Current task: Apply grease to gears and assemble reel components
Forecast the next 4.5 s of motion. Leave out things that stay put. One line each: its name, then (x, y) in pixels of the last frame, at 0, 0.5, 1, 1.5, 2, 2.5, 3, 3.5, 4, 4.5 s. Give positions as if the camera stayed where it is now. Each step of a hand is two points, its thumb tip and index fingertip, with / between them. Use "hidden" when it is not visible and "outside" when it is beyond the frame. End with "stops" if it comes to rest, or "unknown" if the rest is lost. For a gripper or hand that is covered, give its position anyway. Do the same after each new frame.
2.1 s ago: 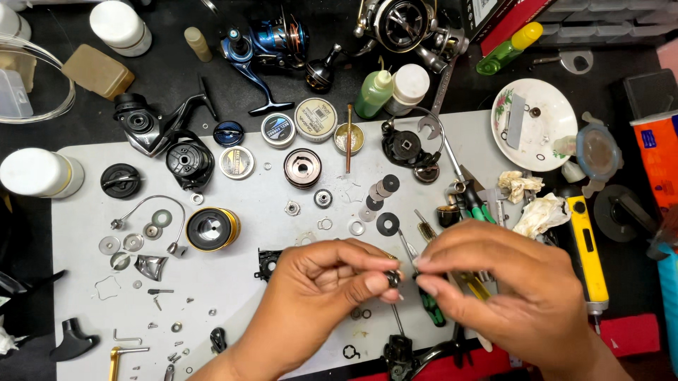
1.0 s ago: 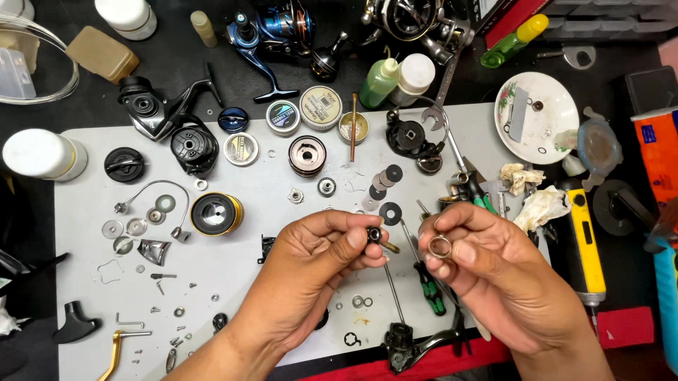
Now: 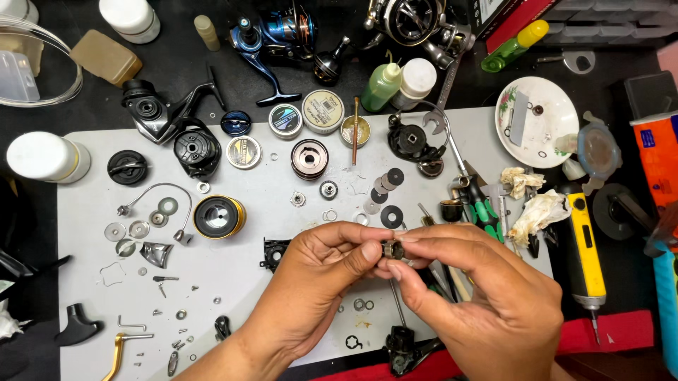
small black roller clutch core: (390, 250) (389, 251) (388, 251) (389, 250) (391, 239) (394, 242) (382, 234) (361, 220) (348, 211) (366, 220)
silver metal sleeve ring: (395, 250) (390, 251) (388, 251) (389, 249) (391, 239) (394, 242) (382, 234) (361, 220) (348, 211) (366, 220)
black notched retainer ring: (353, 342) (353, 342) (353, 342) (353, 342) (353, 342) (353, 342) (353, 342) (353, 342) (345, 342) (381, 322)
left hand: (377, 249)/(390, 236) (379, 251)/(387, 239) (379, 249)/(382, 239) (380, 248)/(389, 236) (379, 240)/(391, 225) (383, 244)/(392, 230) (375, 243)/(377, 223) (350, 227)/(351, 205) (337, 219)/(340, 199) (358, 230)/(360, 207)
right hand: (390, 263)/(413, 243) (380, 262)/(405, 246) (384, 261)/(404, 242) (381, 259)/(394, 242) (392, 249)/(400, 231) (392, 256)/(416, 232) (399, 261)/(416, 232) (365, 300)/(372, 293) (346, 352)/(354, 334) (384, 333)/(390, 327)

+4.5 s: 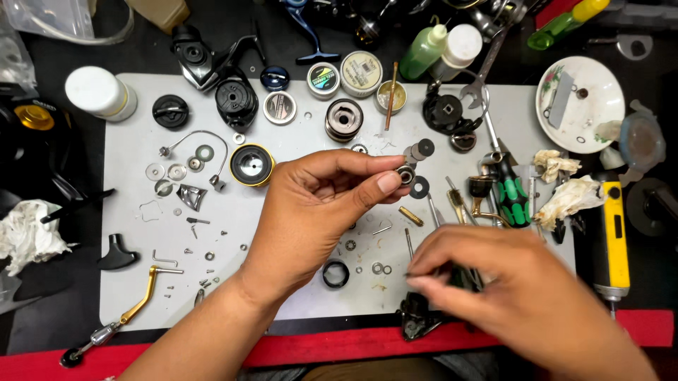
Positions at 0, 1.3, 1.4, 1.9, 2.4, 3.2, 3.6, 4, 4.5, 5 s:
small black roller clutch core: (406, 175) (431, 149) (431, 148) (433, 148) (436, 155) (439, 158) (439, 159) (443, 163) (442, 159) (448, 165)
silver metal sleeve ring: (406, 175) (430, 148) (431, 147) (432, 147) (435, 154) (437, 157) (437, 158) (440, 161) (441, 157) (446, 160)
black notched retainer ring: (409, 276) (452, 128) (453, 130) (452, 134) (447, 145) (449, 149) (450, 150) (454, 154) (453, 150) hidden
left hand: (397, 183)/(400, 163) (419, 163)/(422, 146) (417, 161)/(420, 144) (420, 159)/(423, 142) (420, 162)/(427, 146) (422, 168)/(425, 155) (423, 169)/(424, 154) (428, 170)/(427, 157) (431, 170)/(430, 154) (439, 173)/(420, 148)
right hand: (410, 289)/(416, 285) (451, 152)/(449, 136) (446, 158)/(449, 132) (444, 160)/(446, 135) (440, 167)/(445, 140) (440, 170)/(446, 145) (443, 168)/(446, 146) (443, 170)/(446, 151) (457, 159)/(450, 143) (451, 164)/(446, 151)

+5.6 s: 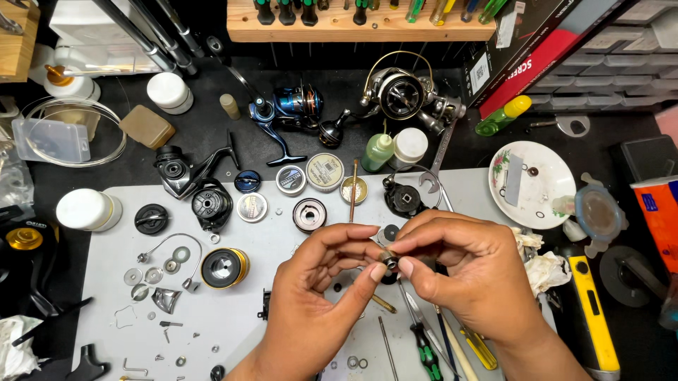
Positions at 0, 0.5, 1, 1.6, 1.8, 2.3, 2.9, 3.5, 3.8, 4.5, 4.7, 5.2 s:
small black roller clutch core: (391, 264) (387, 259) (382, 252) (384, 255) (383, 252) stops
silver metal sleeve ring: (388, 259) (384, 255) (382, 251) (384, 254) (381, 251) (382, 251) (381, 248) stops
left hand: (382, 268)/(373, 231) (379, 263)/(367, 225) (371, 262)/(373, 244) (375, 262)/(375, 247) (373, 260)/(362, 239) (373, 258)/(363, 226) (370, 252)/(372, 230) (370, 251)/(373, 237) (372, 254)/(369, 236) stops
right hand: (396, 264)/(390, 251) (392, 260)/(389, 249) (389, 259)/(386, 241) (391, 261)/(389, 239) (381, 263)/(377, 240) (381, 265)/(375, 238) (380, 260)/(377, 237) (380, 259)/(379, 239) (379, 259)/(381, 239) (378, 264)/(388, 255) (379, 264)/(388, 258) (379, 261)/(391, 252)

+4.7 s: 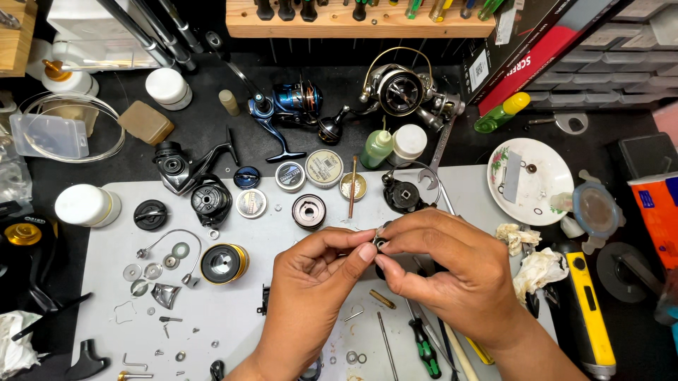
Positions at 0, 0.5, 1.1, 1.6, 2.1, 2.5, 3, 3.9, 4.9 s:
left hand: (371, 253)/(371, 237) (371, 252)/(367, 236) (370, 250)/(370, 236) (376, 254)/(373, 236) (368, 251)/(368, 235) (375, 253)/(363, 214) (375, 263)/(359, 224) (370, 250)/(359, 216) (364, 239)/(375, 227)
right hand: (378, 259)/(387, 253) (377, 257)/(390, 247) (383, 258)/(395, 249) (381, 255)/(394, 248) (384, 254)/(379, 234) (387, 254)/(385, 243) (387, 258)/(384, 247) (375, 258)/(372, 234) (378, 254)/(373, 234)

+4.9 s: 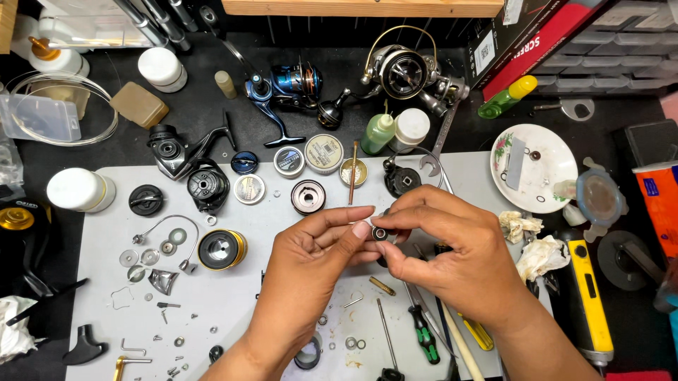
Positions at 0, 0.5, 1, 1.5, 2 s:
small black roller clutch core: (379, 233) (377, 234) (378, 237) (375, 257) (351, 287)
silver metal sleeve ring: (379, 233) (377, 233) (378, 236) (375, 257) (351, 287)
left hand: (366, 226)/(377, 214) (372, 236)/(367, 214) (373, 237)/(367, 217) (314, 201)/(337, 201) (281, 200)/(311, 204)
right hand: (380, 241)/(375, 221) (377, 244)/(381, 231) (376, 248)/(383, 237) (374, 270)/(380, 256) (350, 303)/(356, 292)

